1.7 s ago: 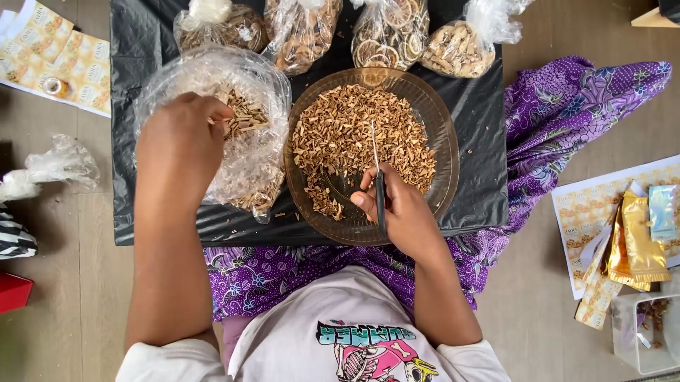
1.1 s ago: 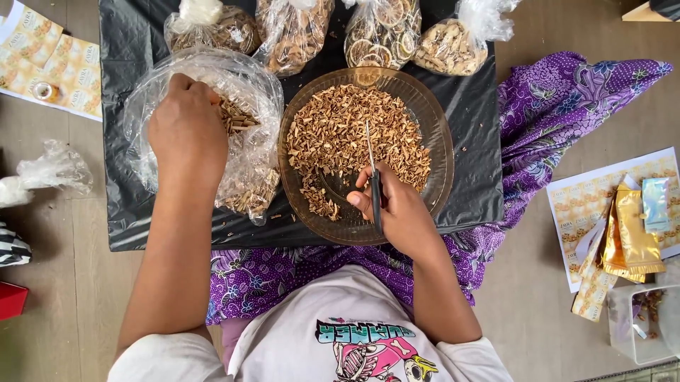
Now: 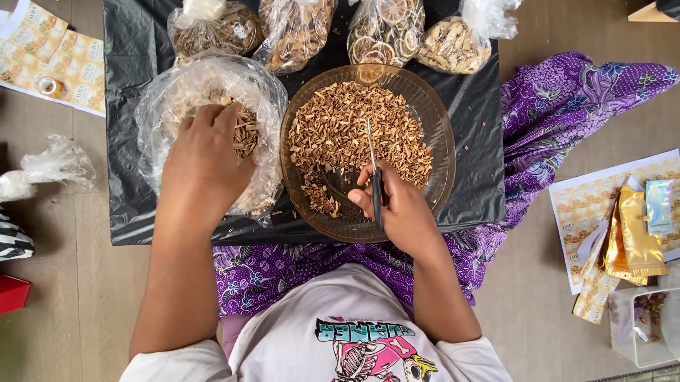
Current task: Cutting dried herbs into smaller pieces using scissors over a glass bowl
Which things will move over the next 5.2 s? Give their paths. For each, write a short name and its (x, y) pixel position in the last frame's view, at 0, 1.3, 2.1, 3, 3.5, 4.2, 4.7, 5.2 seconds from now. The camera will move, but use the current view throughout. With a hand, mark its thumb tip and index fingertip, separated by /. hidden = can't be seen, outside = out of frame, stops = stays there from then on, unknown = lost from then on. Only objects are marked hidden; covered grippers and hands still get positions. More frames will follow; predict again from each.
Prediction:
dried herb piece: hidden (301, 120) (362, 141) (359, 144) (359, 142) (360, 144) (356, 143) (360, 148)
left hand: (251, 160)/(234, 109) (290, 125)/(292, 114) (355, 143)/(356, 133) (360, 146)/(360, 139) (355, 145)/(358, 138) (350, 144)/(352, 140) (348, 139)/(352, 136) (359, 155)/(354, 145)
right hand: (351, 194)/(359, 185) (347, 203)/(357, 186) (353, 199)/(364, 195) (358, 193)/(369, 202) (353, 198)/(365, 200) (359, 193)/(368, 205) (351, 201)/(365, 198) (351, 202)/(369, 185)

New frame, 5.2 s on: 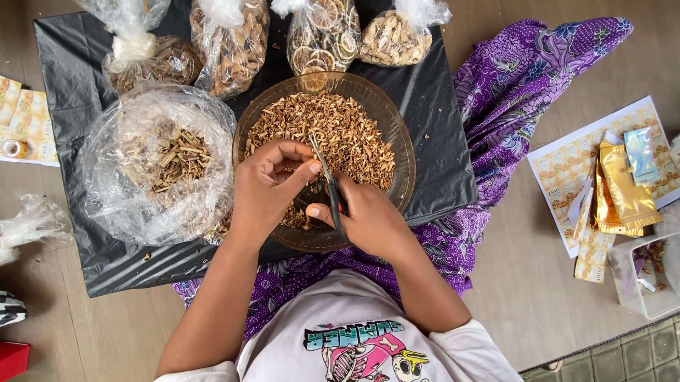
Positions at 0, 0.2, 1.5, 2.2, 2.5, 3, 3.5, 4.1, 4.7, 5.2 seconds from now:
left hand: (315, 164)/(309, 155) (310, 164)/(305, 155) (300, 152)/(305, 150) (300, 154)/(299, 151) (304, 154)/(302, 154) (300, 155)/(296, 148) (304, 160)/(302, 152) (304, 161)/(299, 155) (308, 164)/(305, 159) (301, 159)/(296, 154)
right hand: (314, 211)/(334, 191) (315, 205)/(332, 205) (316, 208)/(333, 210) (312, 214)/(329, 208) (312, 214)/(329, 207) (314, 211)/(331, 212) (316, 209)/(331, 211) (309, 218)/(325, 205) (317, 210)/(333, 212) (309, 221)/(325, 208)

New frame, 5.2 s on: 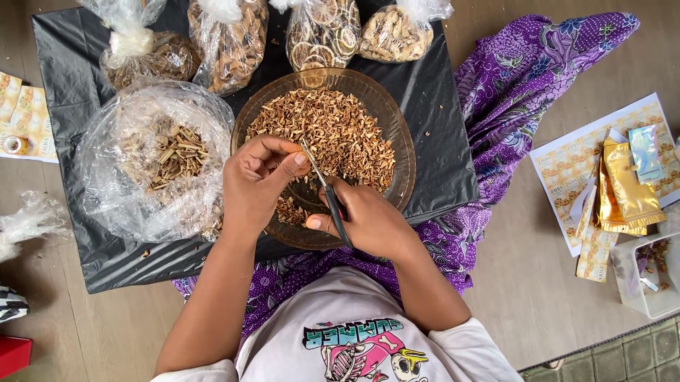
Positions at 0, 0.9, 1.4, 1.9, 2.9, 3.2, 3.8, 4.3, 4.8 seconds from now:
left hand: (300, 157)/(295, 152) (298, 161)/(293, 158) (297, 163)/(292, 160) (303, 166)/(297, 163) (302, 164)/(300, 159) (301, 158)/(301, 156) (299, 154)/(297, 152) (246, 149)/(241, 141) (163, 166)/(167, 157)
right hand: (308, 219)/(324, 206) (307, 221)/(324, 189) (314, 206)/(327, 205) (308, 215)/(324, 200) (310, 211)/(328, 208) (307, 215)/(325, 208) (310, 209)/(329, 212) (312, 204)/(330, 201) (305, 208)/(322, 205)

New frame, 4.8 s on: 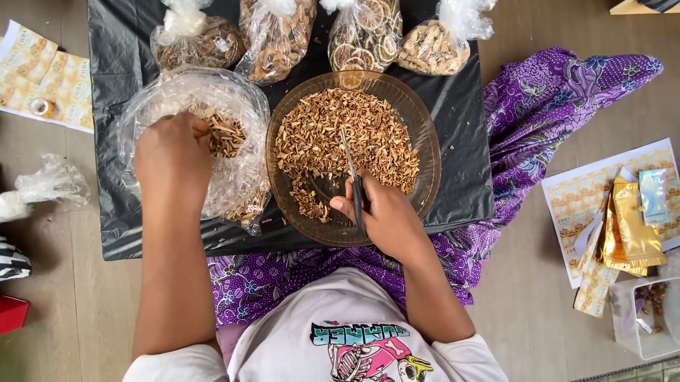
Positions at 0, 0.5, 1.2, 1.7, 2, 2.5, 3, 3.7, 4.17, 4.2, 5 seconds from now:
black-handled scissors: (355, 177) (355, 181) (362, 176) (360, 176) (363, 173) (361, 177) (361, 177) (360, 174) (359, 170) (359, 170) (362, 164)
dried herb piece: hidden (286, 131) (348, 146) (342, 143) (348, 143) (349, 145) (346, 143) (345, 139) (345, 136) (345, 136) hidden
left hand: (198, 143)/(203, 135) (277, 136)/(288, 121) (345, 152)/(340, 130) (342, 148)/(335, 134) (345, 149)/(344, 143) (345, 146)/(345, 142) (342, 143)/(341, 140) (343, 139)/(341, 138) (341, 136)/(339, 133) (341, 136)/(339, 133) (216, 128)/(217, 117)
right hand: (334, 201)/(349, 200) (335, 206)/(348, 198) (346, 197)/(360, 202) (343, 199)/(360, 205) (349, 189)/(363, 204) (344, 196)/(354, 202) (346, 197)/(355, 204) (343, 195)/(357, 199) (346, 185)/(357, 199) (346, 185)/(357, 199) (342, 178)/(352, 191)

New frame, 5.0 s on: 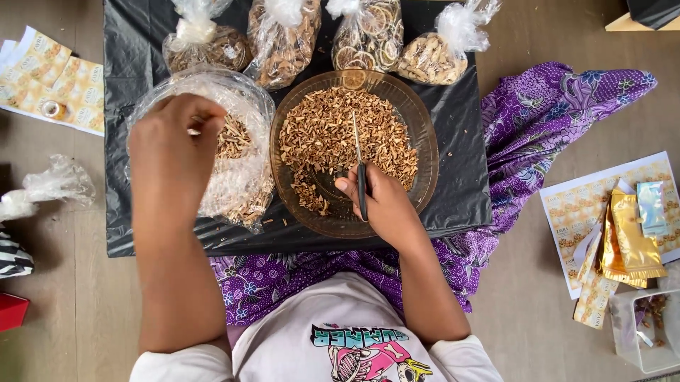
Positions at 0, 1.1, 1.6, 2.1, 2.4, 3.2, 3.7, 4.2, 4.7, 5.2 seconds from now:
dried herb piece: hidden (329, 135) (346, 144) (341, 139) (338, 136) (348, 143) (344, 141) (348, 138) (344, 145) (343, 146)
left hand: (217, 128)/(219, 117) (315, 138)/(318, 136) (337, 151)/(340, 155) (336, 140)/(339, 145) (335, 137)/(339, 144) (344, 139)/(348, 150) (340, 137)/(341, 148) (343, 139)/(341, 144) (341, 146)/(338, 153) (340, 148)/(337, 154)
right hand: (340, 179)/(350, 192) (335, 195)/(346, 191) (340, 194)/(352, 193) (342, 191)/(355, 195) (341, 191)/(355, 184) (343, 191)/(356, 198) (340, 197)/(353, 199) (346, 188)/(360, 198) (343, 191)/(356, 201) (344, 193)/(357, 204)

